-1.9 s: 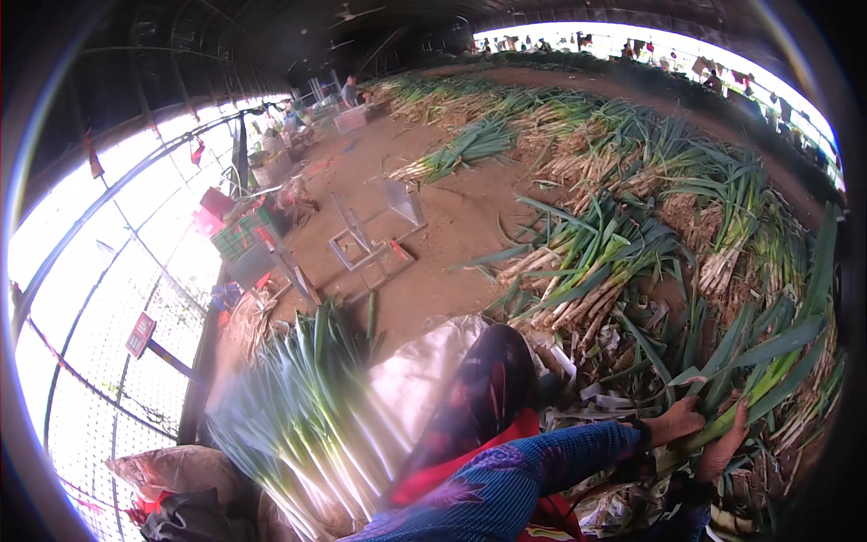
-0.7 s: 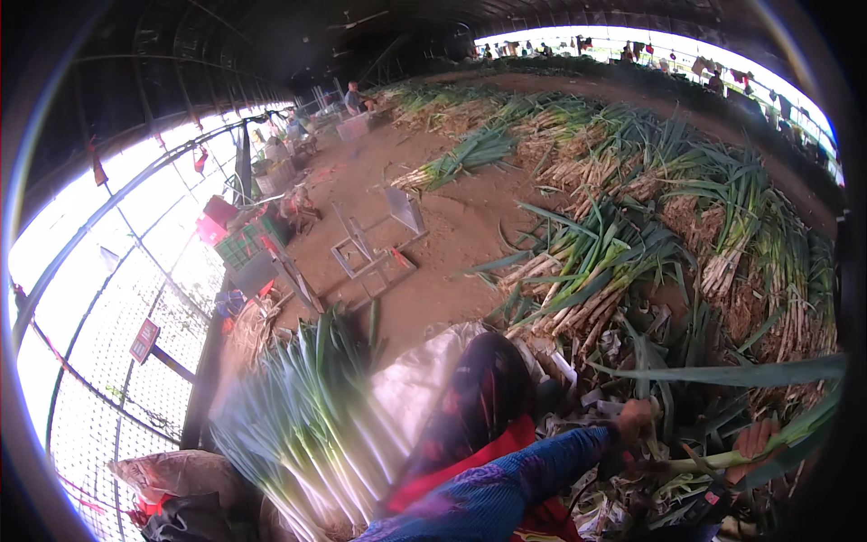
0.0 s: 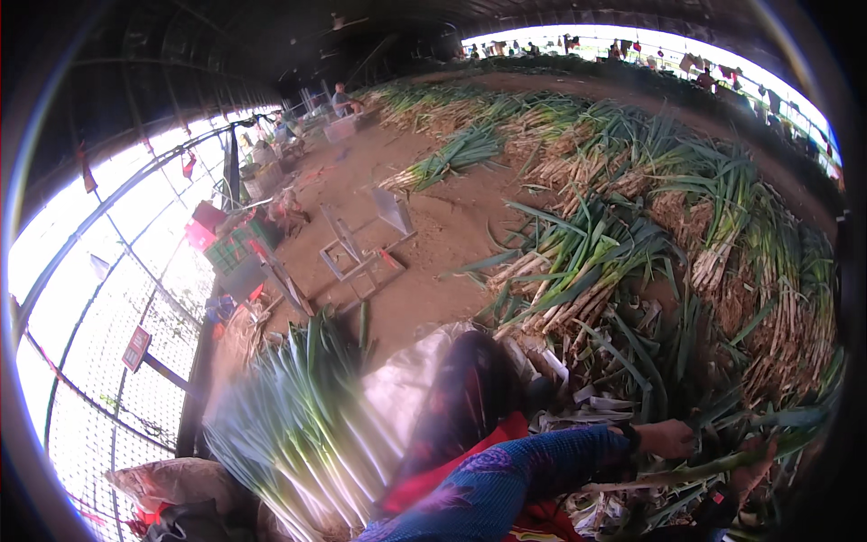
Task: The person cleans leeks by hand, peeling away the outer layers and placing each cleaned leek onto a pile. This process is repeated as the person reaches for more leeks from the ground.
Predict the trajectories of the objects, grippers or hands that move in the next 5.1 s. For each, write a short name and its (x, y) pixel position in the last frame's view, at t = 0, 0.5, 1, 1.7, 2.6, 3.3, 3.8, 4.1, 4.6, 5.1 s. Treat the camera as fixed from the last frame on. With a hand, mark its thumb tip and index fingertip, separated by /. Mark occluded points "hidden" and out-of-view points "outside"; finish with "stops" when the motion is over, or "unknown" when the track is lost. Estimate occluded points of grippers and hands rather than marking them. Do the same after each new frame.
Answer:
long leek with green leaves: (725, 465) (712, 460) (706, 456) (689, 449) (715, 455) (692, 446) (693, 451) (691, 449) (701, 447) (697, 464)
pale outer leek layer: hidden hidden hidden (649, 396) (529, 274) hidden hidden hidden hidden hidden
left hand: (684, 448)/(679, 440) (674, 465)/(679, 458) (666, 465)/(672, 450) (643, 403)/(640, 396) (502, 244)/(498, 250) (684, 461)/(701, 435) (638, 457)/(645, 442) (623, 444)/(620, 452) (626, 442)/(622, 445) (584, 410)/(595, 403)
right hand: (774, 436)/(768, 430) (769, 424)/(763, 420) (763, 419)/(756, 413) (734, 433)/(748, 423) (770, 463)/(777, 456) (739, 438)/(744, 430) (759, 435)/(752, 433) (765, 430)/(757, 428) (770, 427)/(765, 416) (784, 440)/(781, 428)

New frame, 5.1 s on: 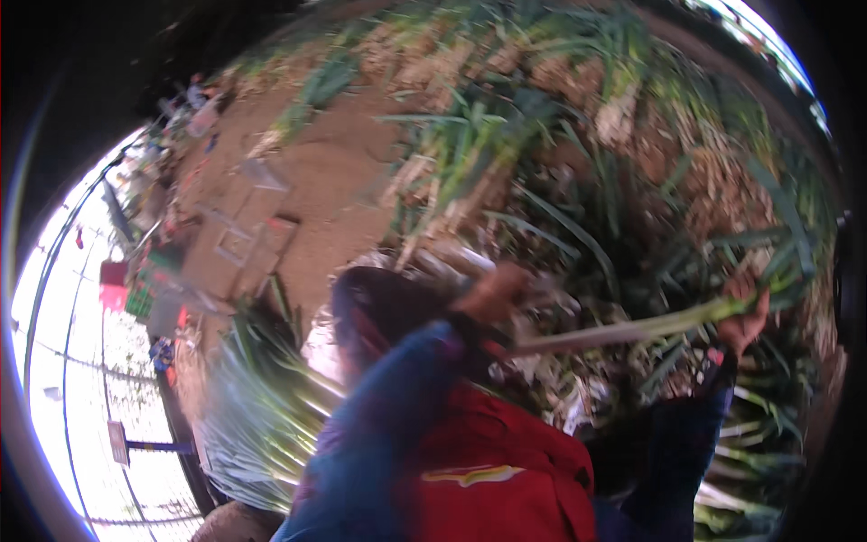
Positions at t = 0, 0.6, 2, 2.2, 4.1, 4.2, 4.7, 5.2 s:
long leek with green leaves: (671, 324) (673, 290) (652, 289) (646, 289) (734, 345) (737, 354) (746, 510) hidden
left hand: (520, 298)/(529, 288) (567, 262)/(568, 232) (522, 279)/(522, 275) (489, 259)/(486, 254) (457, 236)/(465, 218) (459, 234)/(467, 217) (473, 226)/(480, 216) (509, 222)/(524, 213)
right hand: (765, 287)/(756, 273) (753, 279)/(741, 280) (738, 282)/(728, 286) (741, 286)/(731, 290) (797, 350)/(789, 341) (805, 364)/(798, 354) unknown

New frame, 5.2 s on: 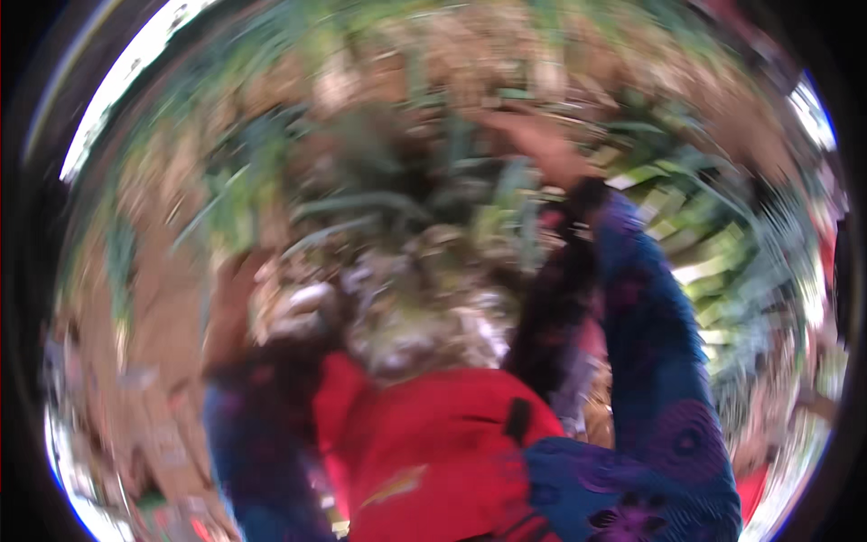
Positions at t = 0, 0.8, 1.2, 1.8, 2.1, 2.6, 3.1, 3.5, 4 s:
leek with dirty brown stalk: hidden (233, 222) (233, 222) (249, 178) (306, 206) (370, 271) (326, 212) (279, 218) (278, 246)
left hand: (259, 272)/(266, 252) (309, 302)/(308, 298) (286, 300)/(285, 294) (310, 307)/(309, 296) (328, 303)/(329, 291) (379, 237)/(405, 244) (327, 162)/(333, 154) (309, 186)/(307, 178) (290, 208)/(292, 206)
right hand: (497, 126)/(489, 126) (281, 261)/(279, 268) (265, 276)/(269, 279) (298, 217)/(298, 224) (390, 235)/(393, 243) (485, 349)/(470, 334) (487, 322)/(473, 302) (339, 217)/(339, 204) (344, 219)/(351, 221)

